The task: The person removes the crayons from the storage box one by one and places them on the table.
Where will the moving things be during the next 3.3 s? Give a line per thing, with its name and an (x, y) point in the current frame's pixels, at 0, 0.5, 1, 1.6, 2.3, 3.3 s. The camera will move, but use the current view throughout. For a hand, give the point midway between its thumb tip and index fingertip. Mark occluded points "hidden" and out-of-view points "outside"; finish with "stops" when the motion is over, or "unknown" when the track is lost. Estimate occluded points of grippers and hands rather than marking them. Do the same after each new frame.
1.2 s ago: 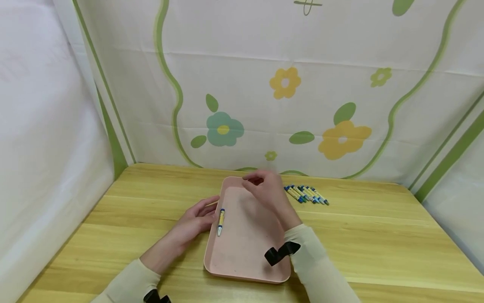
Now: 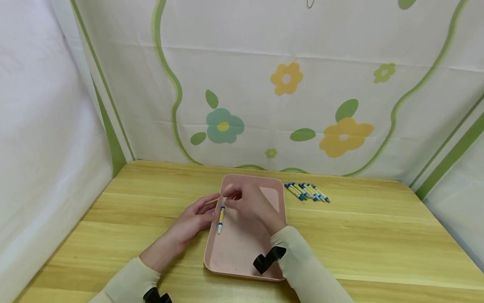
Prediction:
light blue crayon with yellow wrapper: (221, 220) (221, 220) (221, 218) (228, 210) (228, 214) (230, 199)
right hand: (222, 201) (222, 210) (222, 210) (224, 211) (227, 218) (229, 202)

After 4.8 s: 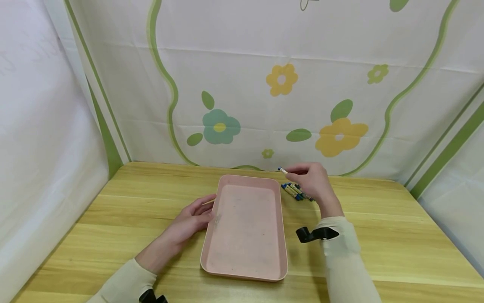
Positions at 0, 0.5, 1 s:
light blue crayon with yellow wrapper: (285, 172) (307, 174) (316, 185)
right hand: (287, 173) (308, 176) (318, 187)

